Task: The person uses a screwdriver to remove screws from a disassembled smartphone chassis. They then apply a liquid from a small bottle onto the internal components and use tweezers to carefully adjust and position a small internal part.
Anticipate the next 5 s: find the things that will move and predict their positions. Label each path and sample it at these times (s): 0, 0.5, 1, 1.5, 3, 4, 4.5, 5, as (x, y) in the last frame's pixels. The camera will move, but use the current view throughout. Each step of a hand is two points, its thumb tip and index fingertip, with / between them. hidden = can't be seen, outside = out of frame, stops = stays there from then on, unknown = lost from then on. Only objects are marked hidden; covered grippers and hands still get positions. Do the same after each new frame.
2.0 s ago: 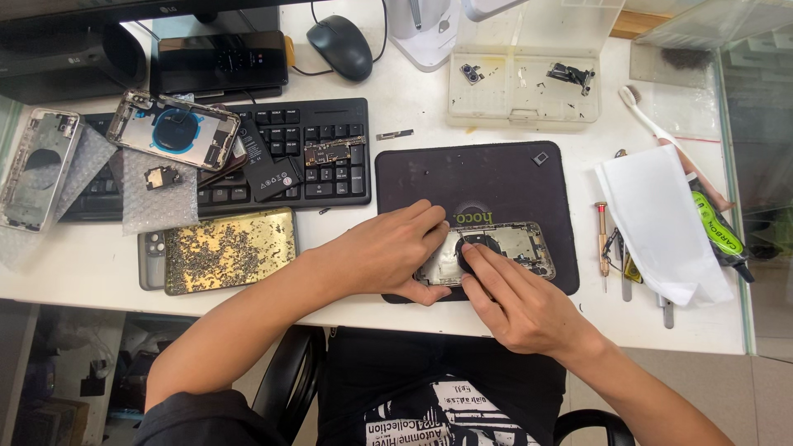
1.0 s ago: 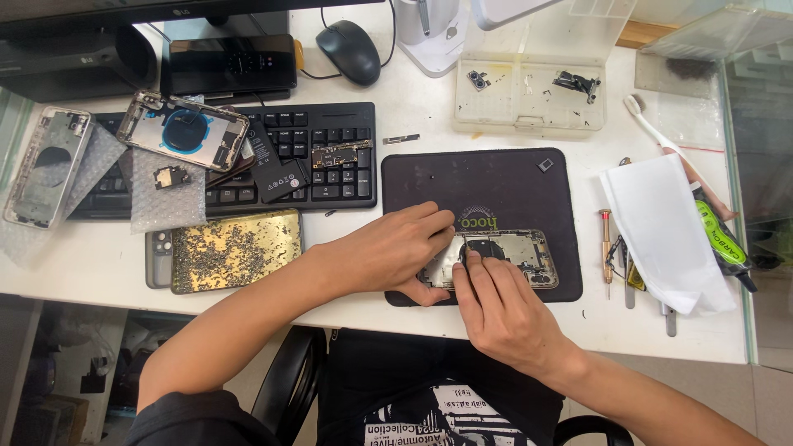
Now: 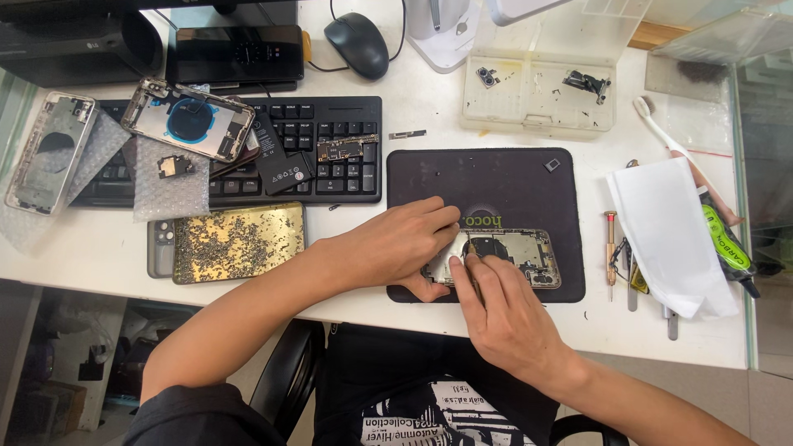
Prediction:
gold-handled precision tool: (472, 265) (480, 271) (480, 273) (477, 268) (511, 239) (476, 267) stops
left hand: (438, 286)/(439, 239) (442, 289)/(443, 236) (440, 286)/(441, 234) (438, 289)/(438, 237) (446, 319)/(463, 201) (435, 303)/(445, 229) stops
right hand: (471, 295)/(459, 258) (476, 285)/(464, 255) (460, 297)/(462, 261) (472, 295)/(456, 261) (509, 247)/(499, 212) (475, 298)/(464, 273) (473, 299)/(462, 271) (466, 301)/(460, 267)

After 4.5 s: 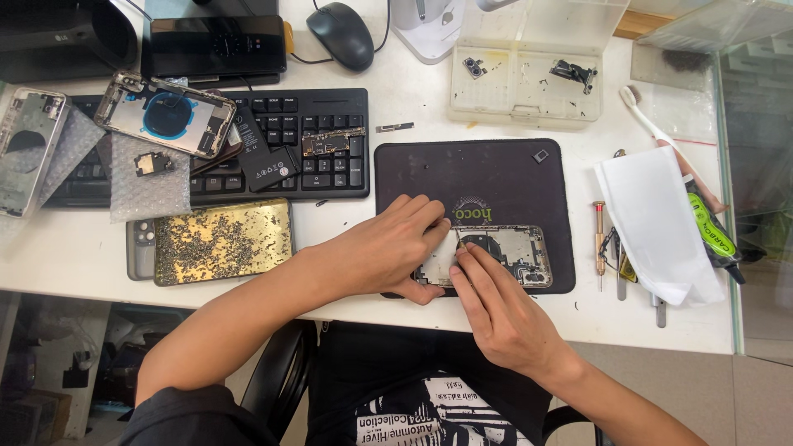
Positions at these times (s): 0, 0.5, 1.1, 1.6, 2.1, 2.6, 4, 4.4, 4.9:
gold-handled precision tool: (468, 260) (466, 263) (465, 264) (466, 265) (464, 272) (468, 271) (525, 255) (512, 219) (534, 225)
left hand: (432, 296)/(438, 223) (431, 293)/(437, 227) (434, 286)/(434, 236) (429, 282)/(436, 233) (426, 287)/(439, 227) (429, 288)/(442, 222) (433, 296)/(446, 189) (448, 275)/(449, 195) (457, 277)/(451, 203)
right hand: (468, 292)/(457, 264) (462, 295)/(455, 260) (466, 276)/(454, 249) (465, 289)/(447, 258) (448, 294)/(442, 262) (466, 289)/(445, 257) (519, 258)/(514, 225) (505, 221)/(495, 187) (539, 231)/(535, 197)

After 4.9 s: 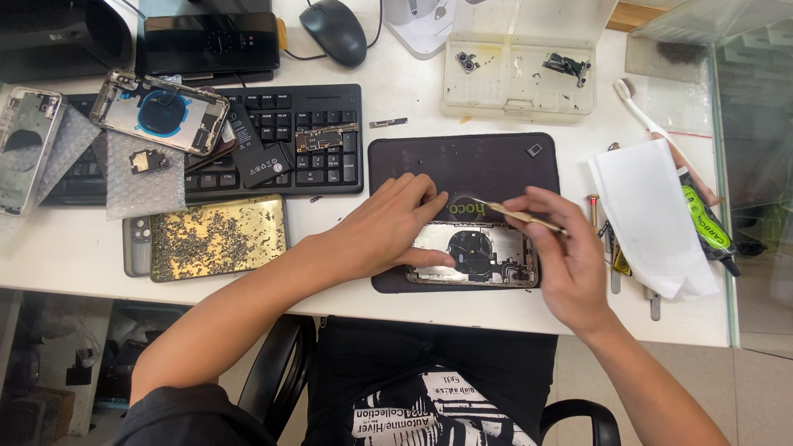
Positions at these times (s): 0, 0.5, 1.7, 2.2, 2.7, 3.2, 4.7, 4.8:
gold-handled precision tool: (525, 218) (518, 265) (501, 256) (500, 257) (500, 257) (498, 256) (496, 263) (496, 264)
left hand: (449, 270)/(443, 197) (455, 295)/(476, 216) (464, 292)/(470, 221) (466, 292)/(468, 221) (465, 291)/(466, 223) (464, 292)/(465, 223) (454, 292)/(463, 234) (455, 291)/(463, 233)
right hand: (531, 224)/(526, 190) (525, 286)/(524, 272) (497, 285)/(493, 260) (495, 285)/(489, 258) (502, 284)/(496, 257) (498, 284)/(492, 256) (498, 277)/(487, 247) (499, 278)/(486, 248)

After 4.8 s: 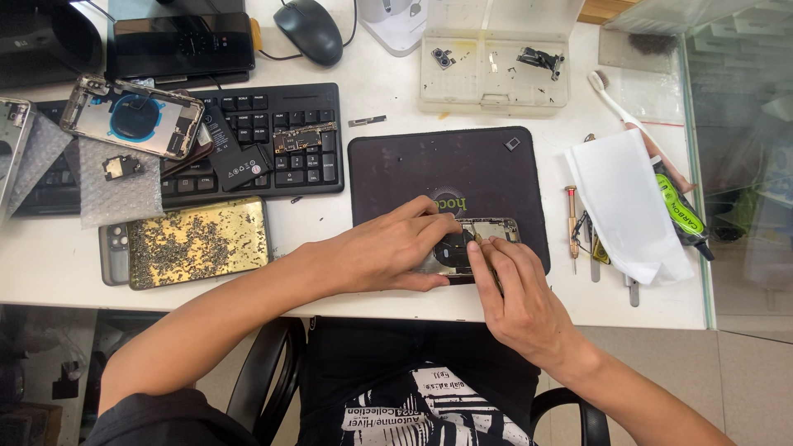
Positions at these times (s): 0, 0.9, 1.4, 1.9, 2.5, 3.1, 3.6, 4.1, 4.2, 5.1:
gold-handled precision tool: (486, 258) (486, 261) (485, 261) (481, 266) (486, 266) (515, 217) (505, 203) (528, 256) (510, 255) (493, 250)
left hand: (445, 287)/(452, 228) (444, 283)/(448, 225) (445, 287)/(445, 224) (444, 291)/(441, 227) (442, 289)/(445, 221) (459, 241)/(455, 174) (463, 240)/(455, 182) (464, 288)/(475, 207) (461, 292)/(476, 217) (468, 288)/(470, 209)
right hand: (489, 272)/(475, 242) (479, 279)/(462, 247) (468, 285)/(465, 248) (477, 285)/(458, 256) (486, 280)/(468, 250) (522, 222)/(516, 191) (512, 206)/(506, 178) (533, 271)/(542, 243) (518, 276)/(516, 258) (499, 275)/(492, 250)

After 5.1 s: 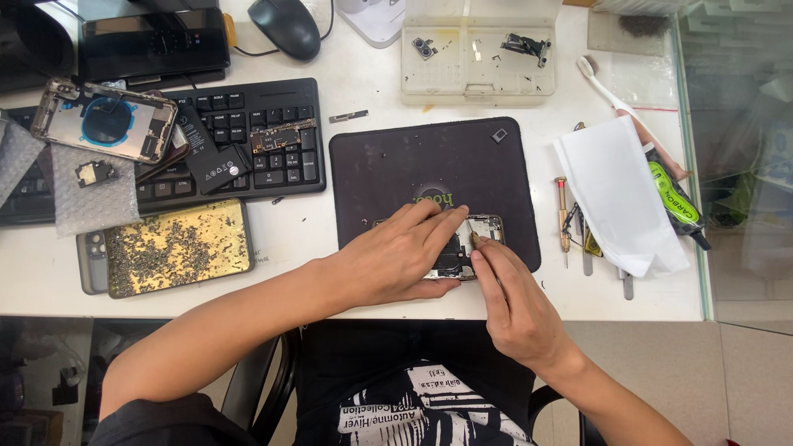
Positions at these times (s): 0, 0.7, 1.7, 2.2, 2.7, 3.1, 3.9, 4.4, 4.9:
gold-handled precision tool: (480, 248) (475, 248) (474, 259) (478, 253) (477, 261) (478, 272) (487, 265) (508, 200) (501, 193)
left hand: (456, 288)/(456, 206) (453, 285)/(455, 205) (448, 284)/(461, 206) (447, 282)/(460, 209) (448, 279)/(459, 207) (443, 279)/(456, 207) (449, 287)/(462, 203) (447, 224)/(446, 178) (454, 227)/(449, 181)
right hand: (486, 273)/(478, 248) (473, 273)/(470, 247) (468, 270)/(465, 243) (465, 278)/(469, 244) (470, 280)/(457, 250) (462, 282)/(448, 254) (485, 291)/(476, 267) (523, 204)/(513, 174) (513, 196)/(505, 168)

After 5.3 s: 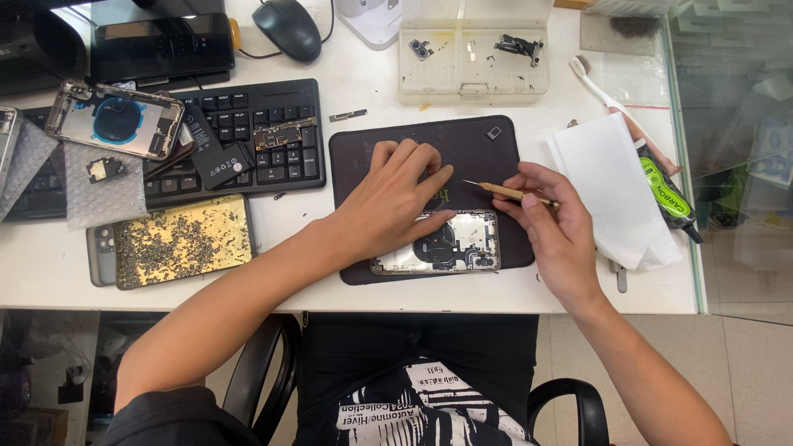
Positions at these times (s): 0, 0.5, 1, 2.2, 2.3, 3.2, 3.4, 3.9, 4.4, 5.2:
gold-handled precision tool: (511, 193) (492, 242) (496, 237) (492, 236) (492, 236) (484, 234) stops
left hand: (451, 221)/(449, 172) (454, 278)/(460, 203) (460, 271)/(461, 175) (461, 270)/(454, 160) (461, 270)/(454, 161) (459, 270)/(458, 164) (459, 272)/(455, 164) (459, 269)/(455, 165) (460, 269)/(455, 162) (458, 272)/(460, 175)
right hand: (528, 196)/(518, 167) (504, 268)/(496, 245) (502, 260)/(500, 236) (500, 257)/(503, 228) (501, 257)/(500, 227) (485, 251)/(483, 226) (482, 251)/(484, 226) (497, 254)/(496, 226) (495, 251)/(496, 224) (483, 249)/(477, 225)

